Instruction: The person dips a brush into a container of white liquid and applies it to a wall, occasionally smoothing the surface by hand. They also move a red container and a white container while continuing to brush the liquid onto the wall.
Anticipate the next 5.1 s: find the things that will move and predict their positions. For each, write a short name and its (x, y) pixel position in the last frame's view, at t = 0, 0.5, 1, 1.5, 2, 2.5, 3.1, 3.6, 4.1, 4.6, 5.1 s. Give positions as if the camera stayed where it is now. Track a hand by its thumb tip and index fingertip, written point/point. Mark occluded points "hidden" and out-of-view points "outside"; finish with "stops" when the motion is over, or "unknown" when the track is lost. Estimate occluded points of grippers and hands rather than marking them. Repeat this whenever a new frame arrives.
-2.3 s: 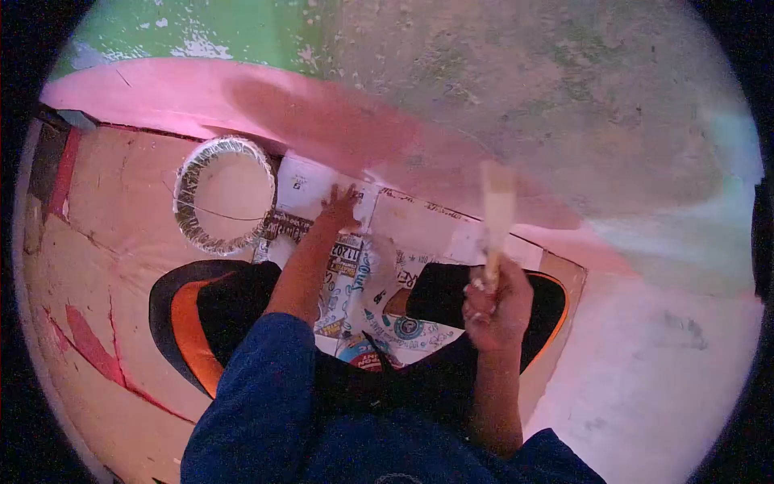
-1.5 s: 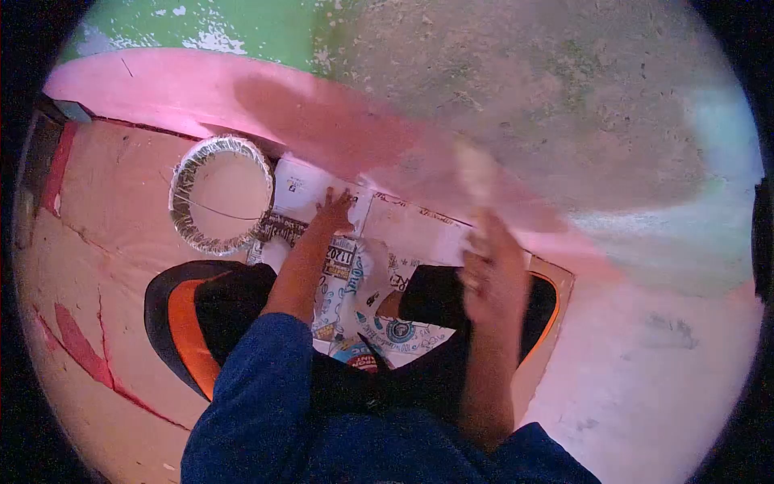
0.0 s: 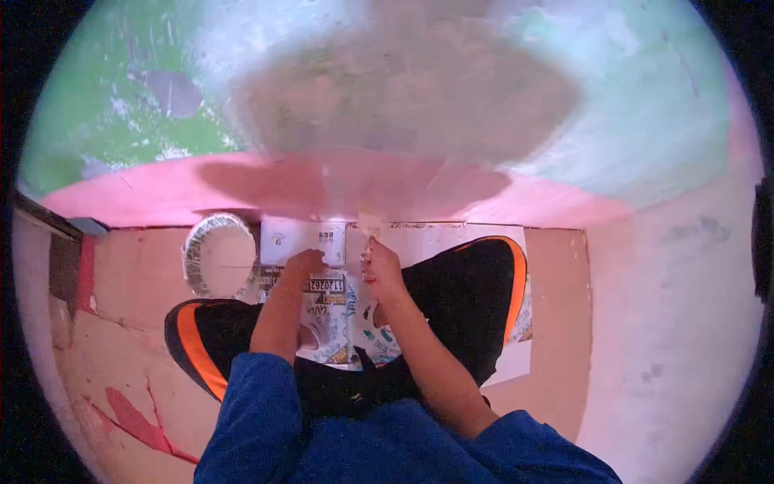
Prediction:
flat paintbrush: (369, 234) (379, 250) (334, 251) (232, 241) (226, 273) (230, 259) (309, 244) (301, 239) (302, 243) (297, 233) (303, 240)
left hand: (327, 268)/(323, 260) (266, 252)/(258, 248) (171, 311)/(169, 304) (182, 274)/(180, 249) (209, 317)/(200, 297) (193, 310)/(185, 285) (277, 237)/(276, 227) (297, 253)/(274, 230) stops
right hand: (374, 238)/(364, 249) (379, 250)/(374, 260) (337, 260)/(334, 270) (243, 251)/(250, 255) (229, 263)/(232, 258) (244, 260)/(250, 260) (312, 253)/(310, 263) (303, 247)/(302, 258) (303, 251)/(301, 260) (296, 237)/(296, 245) (301, 252)/(303, 261)

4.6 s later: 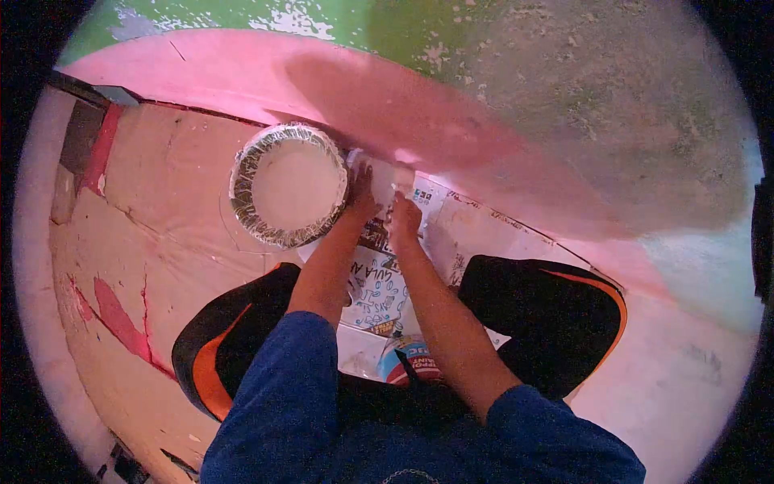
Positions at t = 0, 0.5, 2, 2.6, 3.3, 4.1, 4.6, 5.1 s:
flat paintbrush: (402, 188) (400, 195) (420, 200) (601, 201) (335, 168) (325, 214) (332, 201) (406, 199)
round bucket of white paint: (289, 185) (289, 185) (289, 185) (289, 185) (291, 182) (285, 184) (269, 190) (267, 192)
left hand: (381, 204)/(369, 165) (383, 205)/(368, 166) (375, 196)/(374, 176) (377, 200)/(380, 184) (248, 173)/(241, 159) (233, 193)/(231, 192) (224, 168)/(214, 147) (363, 193)/(362, 174)
right hand: (397, 192)/(395, 202) (393, 208)/(391, 219) (418, 205)/(416, 214) (596, 250)/(570, 253) (347, 190)/(354, 196) (345, 231)/(350, 224) (348, 218)/(351, 221) (408, 217)/(401, 227)

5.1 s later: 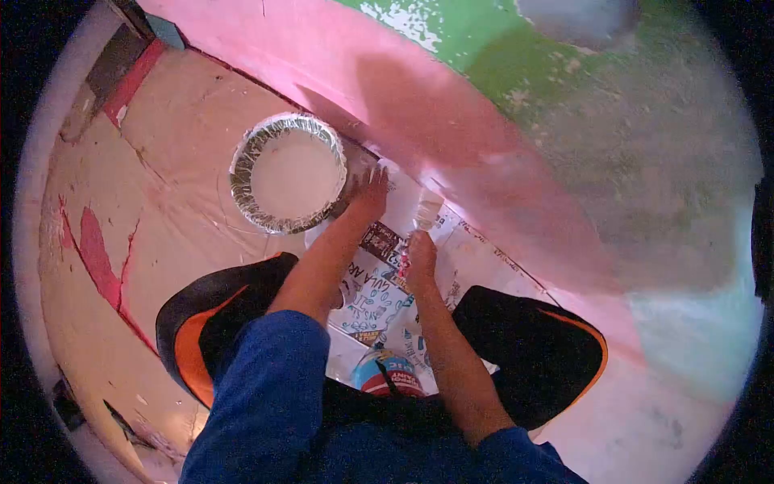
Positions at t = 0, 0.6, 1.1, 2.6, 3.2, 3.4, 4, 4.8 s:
flat paintbrush: (424, 215) (381, 181) (388, 200) (468, 218) (488, 248) (489, 248) (430, 205) (418, 194)
left hand: (382, 199)/(384, 181) (378, 205)/(373, 180) (377, 211)/(376, 186) (430, 185)/(424, 180) (446, 173)/(442, 171) (446, 172)/(443, 171) (369, 203)/(364, 200) (369, 204)/(362, 197)
right hand: (423, 233)/(414, 241) (379, 187)/(377, 189) (381, 210)/(377, 213) (452, 238)/(443, 242) (478, 264)/(467, 275) (477, 264)/(468, 275) (424, 214)/(423, 224) (407, 205)/(418, 198)

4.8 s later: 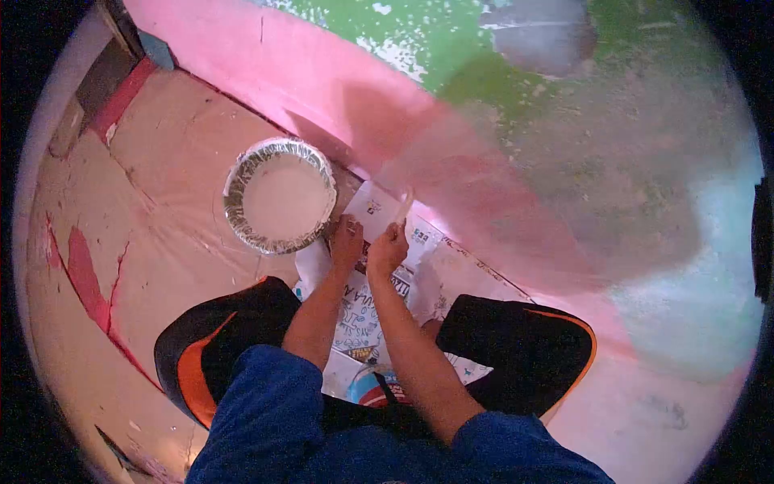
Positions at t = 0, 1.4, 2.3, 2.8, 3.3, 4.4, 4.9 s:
flat paintbrush: (404, 212) (374, 198) (388, 232) (414, 213) (420, 233) (457, 251) (473, 261)
left hand: (358, 224)/(350, 218) (366, 240)/(360, 222) (365, 240)/(361, 226) (362, 244)/(362, 235) (382, 248)/(375, 244) (411, 278)/(410, 245) (413, 273)/(407, 244)
right hand: (395, 222)/(404, 215) (366, 213)/(377, 206) (388, 236)/(390, 235) (409, 225)/(411, 230) (419, 241)/(422, 245) (450, 259)/(455, 262) (467, 264)/(470, 266)

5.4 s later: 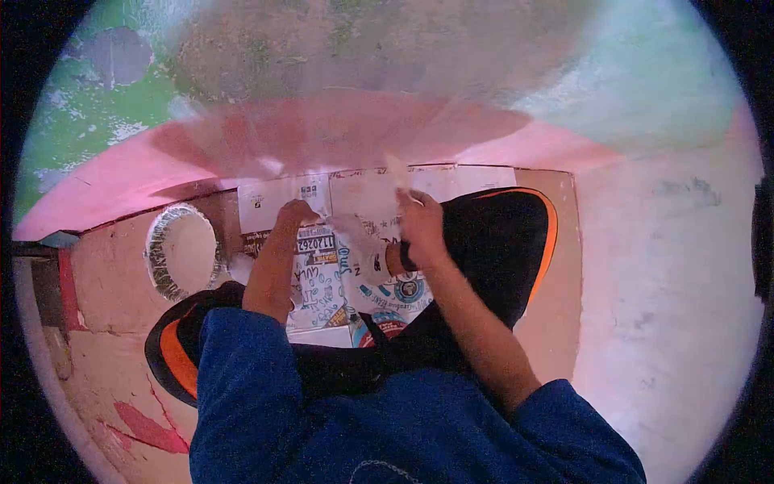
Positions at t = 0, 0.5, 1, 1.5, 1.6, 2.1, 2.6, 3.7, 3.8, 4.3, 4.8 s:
flat paintbrush: (400, 178) (410, 182) (460, 183) (445, 177) (444, 177) (473, 169) (520, 152) (663, 153) (661, 175) (638, 251) (677, 155)
left hand: (318, 221)/(306, 212) (393, 218)/(388, 202) (430, 212)/(427, 193) (428, 218)/(423, 190) (428, 218)/(425, 189) (425, 221)/(423, 194) (427, 217)/(424, 191) (441, 222)/(438, 207) (443, 223)/(441, 210) (487, 222)/(483, 203) outside/(217, 453)
right hand: (396, 193)/(399, 199) (409, 191)/(419, 199) (453, 193)/(457, 199) (444, 185)/(448, 191) (445, 182)/(449, 188) (472, 179)/(474, 183) (526, 164)/(521, 170) (663, 192)/(660, 197) (659, 215)/(654, 218) (615, 287)/(617, 271) (668, 208)/(650, 218)

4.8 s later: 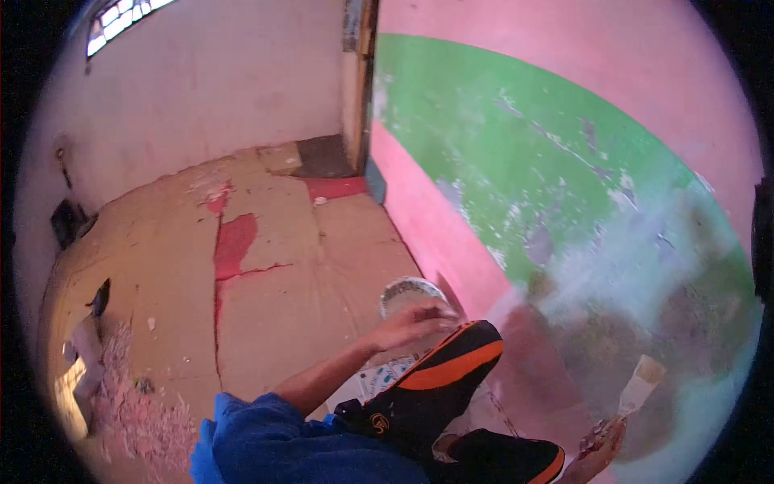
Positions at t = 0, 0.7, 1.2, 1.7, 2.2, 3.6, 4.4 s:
flat paintbrush: (635, 393) (595, 333) (570, 300) (542, 371) (487, 354) (413, 314) (426, 306)

